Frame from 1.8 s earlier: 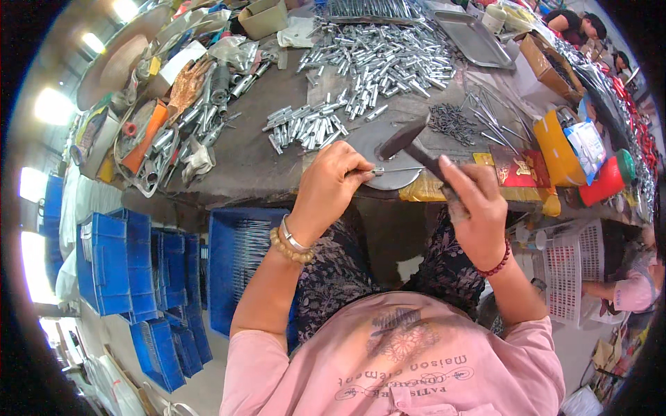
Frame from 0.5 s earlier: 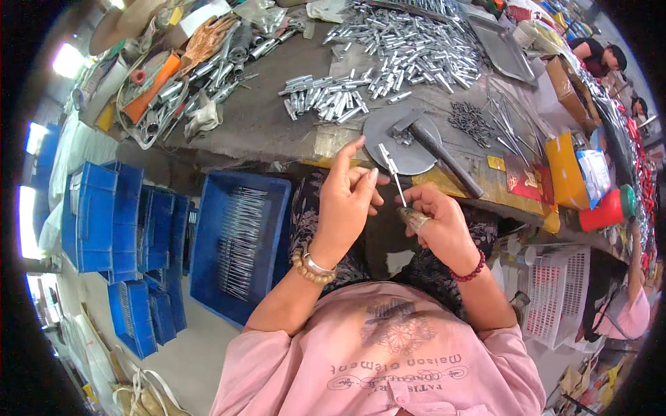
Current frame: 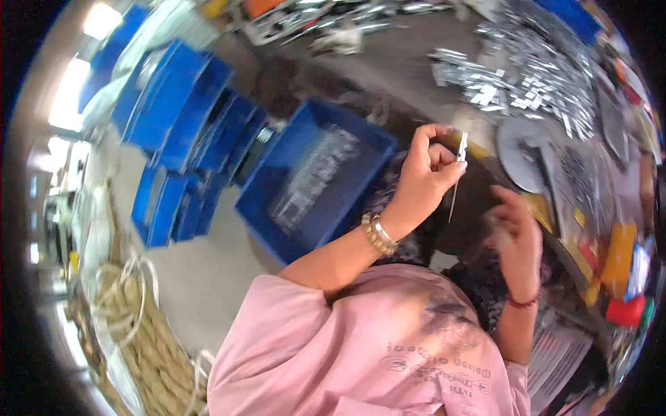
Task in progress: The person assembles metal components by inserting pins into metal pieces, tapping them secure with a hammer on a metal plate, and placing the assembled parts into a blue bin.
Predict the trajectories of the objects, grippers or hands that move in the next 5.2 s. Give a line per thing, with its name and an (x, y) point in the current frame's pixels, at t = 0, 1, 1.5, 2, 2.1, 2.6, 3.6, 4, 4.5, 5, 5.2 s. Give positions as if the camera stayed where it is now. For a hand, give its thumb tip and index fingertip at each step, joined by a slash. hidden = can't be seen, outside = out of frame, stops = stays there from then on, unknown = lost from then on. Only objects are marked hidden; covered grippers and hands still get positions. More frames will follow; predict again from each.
silver metal socket piece: hidden hidden hidden (482, 90) (489, 95) (493, 152) (499, 159) (500, 163) (504, 163) (509, 160) (510, 161)
thin metal rod: hidden hidden hidden hidden (593, 197) (582, 191) (511, 169) (522, 181) (524, 180) (518, 171) hidden
left hand: (459, 165)/(445, 132) (285, 185)/(273, 184) (463, 105)/(471, 91) (485, 106)/(491, 89) (495, 110)/(498, 95) (493, 154)/(497, 147) (494, 159)/(497, 153) (493, 163)/(497, 156) (505, 167)/(501, 163) (497, 160)/(501, 158) (498, 161)/(503, 159)
right hand: (495, 225)/(498, 192) (524, 203)/(528, 177) (507, 216)/(508, 191) (585, 220)/(591, 209) (586, 213)/(588, 208) (576, 200)/(582, 188) (521, 185)/(519, 177) (565, 182)/(566, 170) (573, 181)/(573, 168) (528, 173)/(535, 135) (526, 179)/(531, 140)

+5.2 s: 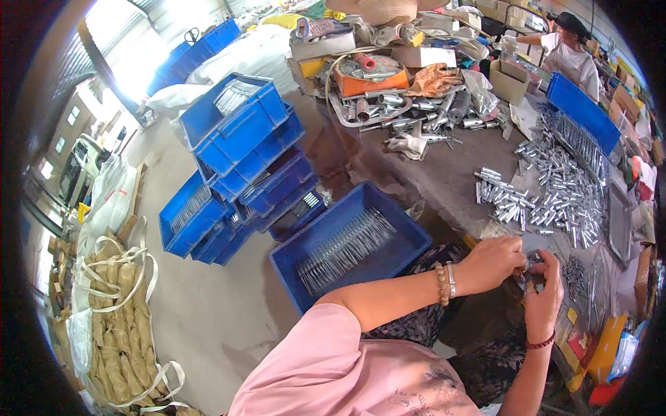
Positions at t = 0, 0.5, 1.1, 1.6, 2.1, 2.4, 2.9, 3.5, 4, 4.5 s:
dark hammer: (535, 259) (535, 259) (535, 259) (544, 270) (536, 286) (543, 278) stops
silver metal socket piece: (520, 269) hidden hidden (513, 267) (513, 267) (512, 268) (512, 266) (504, 268) (344, 243) (309, 259)
thin metal rod: hidden hidden hidden (527, 283) (523, 282) (525, 283) (512, 291) (493, 296) (342, 258) hidden
left hand: (511, 268)/(515, 267) (510, 272)/(514, 268) (509, 269)/(512, 267) (510, 269)/(513, 263) (507, 268)/(513, 262) (507, 268)/(512, 261) (504, 263)/(519, 249) (501, 279)/(498, 246) (355, 250)/(345, 239) (314, 257)/(305, 251)
right hand: (531, 285)/(541, 253) (531, 285)/(536, 255) (533, 281)/(532, 253) (547, 291)/(557, 268) (534, 315)/(549, 286) (540, 304)/(554, 273) (509, 311)/(518, 302) (483, 315)/(489, 304) (530, 299)/(535, 279) (530, 298)/(536, 277)

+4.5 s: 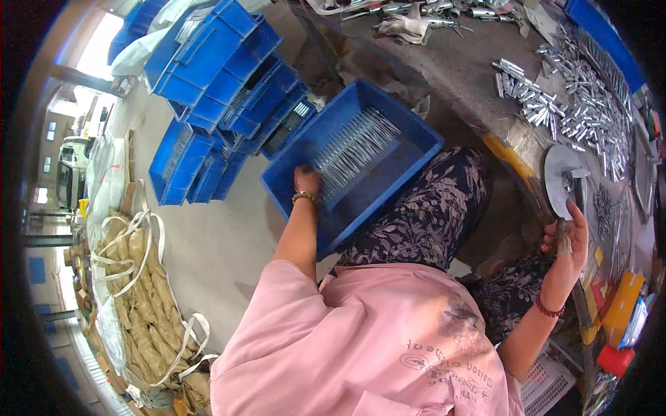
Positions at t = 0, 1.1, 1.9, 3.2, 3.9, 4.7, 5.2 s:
silver metal socket piece: hidden hidden (559, 193) (548, 193) (545, 192) (548, 200) (555, 195)
thin metal rod: hidden hidden hidden (558, 212) (557, 211) (564, 224) (560, 212)
left hand: (318, 171)/(308, 165) (533, 119)/(532, 101) (558, 190)/(561, 185) (541, 192)/(544, 185) (537, 191)/(542, 185) (548, 204)/(546, 197) (544, 192)/(545, 190)
right hand: (562, 228)/(569, 205) (542, 263)/(555, 243) (608, 266)/(614, 261) (563, 234)/(567, 223) (562, 231)/(564, 224) (595, 224)/(600, 216) (568, 215)/(571, 194)

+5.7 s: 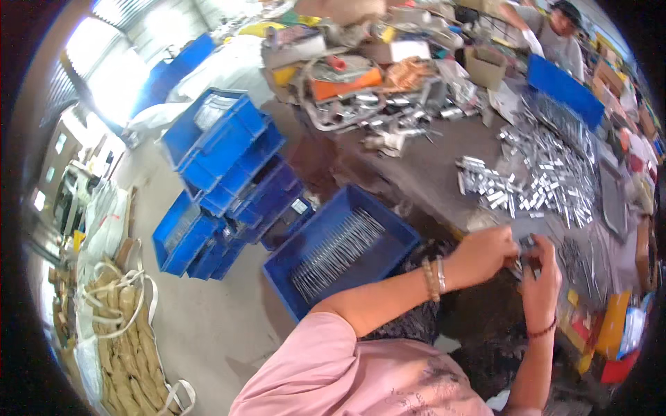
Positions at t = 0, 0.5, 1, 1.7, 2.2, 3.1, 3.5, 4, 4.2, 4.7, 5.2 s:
dark hammer: (531, 250) (531, 250) (531, 250) (542, 257) (535, 263) (534, 254) stops
silver metal socket piece: (513, 262) (504, 253) (502, 252) (502, 252) (502, 249) (497, 251) (395, 234) (297, 265) (310, 259) hidden hidden
thin metal rod: (519, 272) (512, 260) (509, 259) (520, 267) (517, 263) (491, 280) (403, 269) hidden hidden hidden hidden
left hand: (503, 256)/(504, 254) (497, 252)/(501, 245) (495, 250)/(498, 246) (494, 252)/(498, 245) (494, 251)/(498, 245) (489, 258)/(484, 227) (399, 245)/(386, 225) (302, 266)/(291, 263) (313, 258)/(301, 254) (370, 183)/(367, 180) (469, 183)/(483, 162)
right hand: (529, 263)/(533, 235) (520, 263)/(530, 233) (519, 258)/(522, 231) (537, 282)/(552, 251) (532, 291)/(543, 259) (487, 304)/(490, 284) (525, 281)/(535, 252) unknown

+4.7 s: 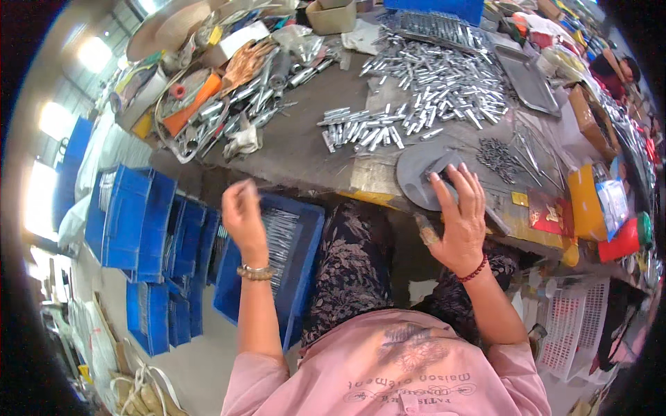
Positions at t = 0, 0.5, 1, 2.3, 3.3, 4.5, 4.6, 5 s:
silver metal socket piece: hidden (344, 131) (367, 160) (408, 190) (406, 192) (415, 190) (415, 190) (406, 188)
left hand: (252, 191)/(251, 188) (348, 141)/(352, 114) (370, 162)/(375, 142) (404, 196)/(405, 187) stops
right hand: (427, 218)/(434, 175) (506, 193)/(509, 174) (516, 167)/(519, 158) (444, 208)/(442, 203) (517, 178)/(514, 169) (440, 192)/(431, 185) (439, 192)/(433, 186) (428, 193)/(428, 187)

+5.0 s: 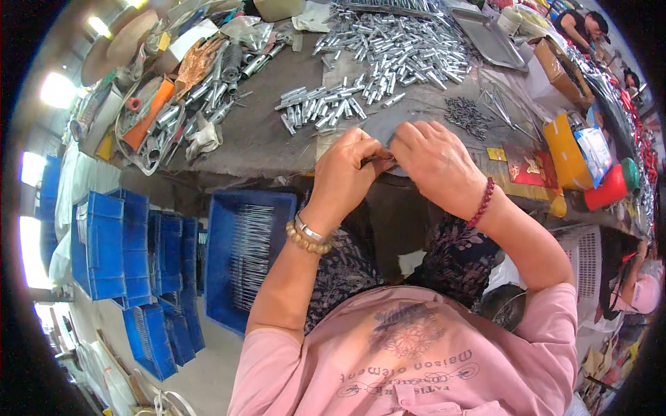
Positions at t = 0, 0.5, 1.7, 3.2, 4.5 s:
dark hammer: (420, 142) (426, 140) (423, 153) (447, 152) (447, 152)
silver metal socket piece: (381, 158) (388, 160) (388, 159) (296, 201) hidden
thin metal rod: (411, 162) (419, 163) (410, 162) (322, 229) hidden
left hand: (382, 164)/(375, 157) (385, 166)/(380, 159) (382, 164)/(377, 158) (304, 213)/(282, 198) (287, 143)/(281, 128)
right hand: (405, 160)/(404, 153) (448, 156)/(440, 130) (438, 172)/(425, 142) (398, 232)/(378, 206) (388, 243)/(376, 227)

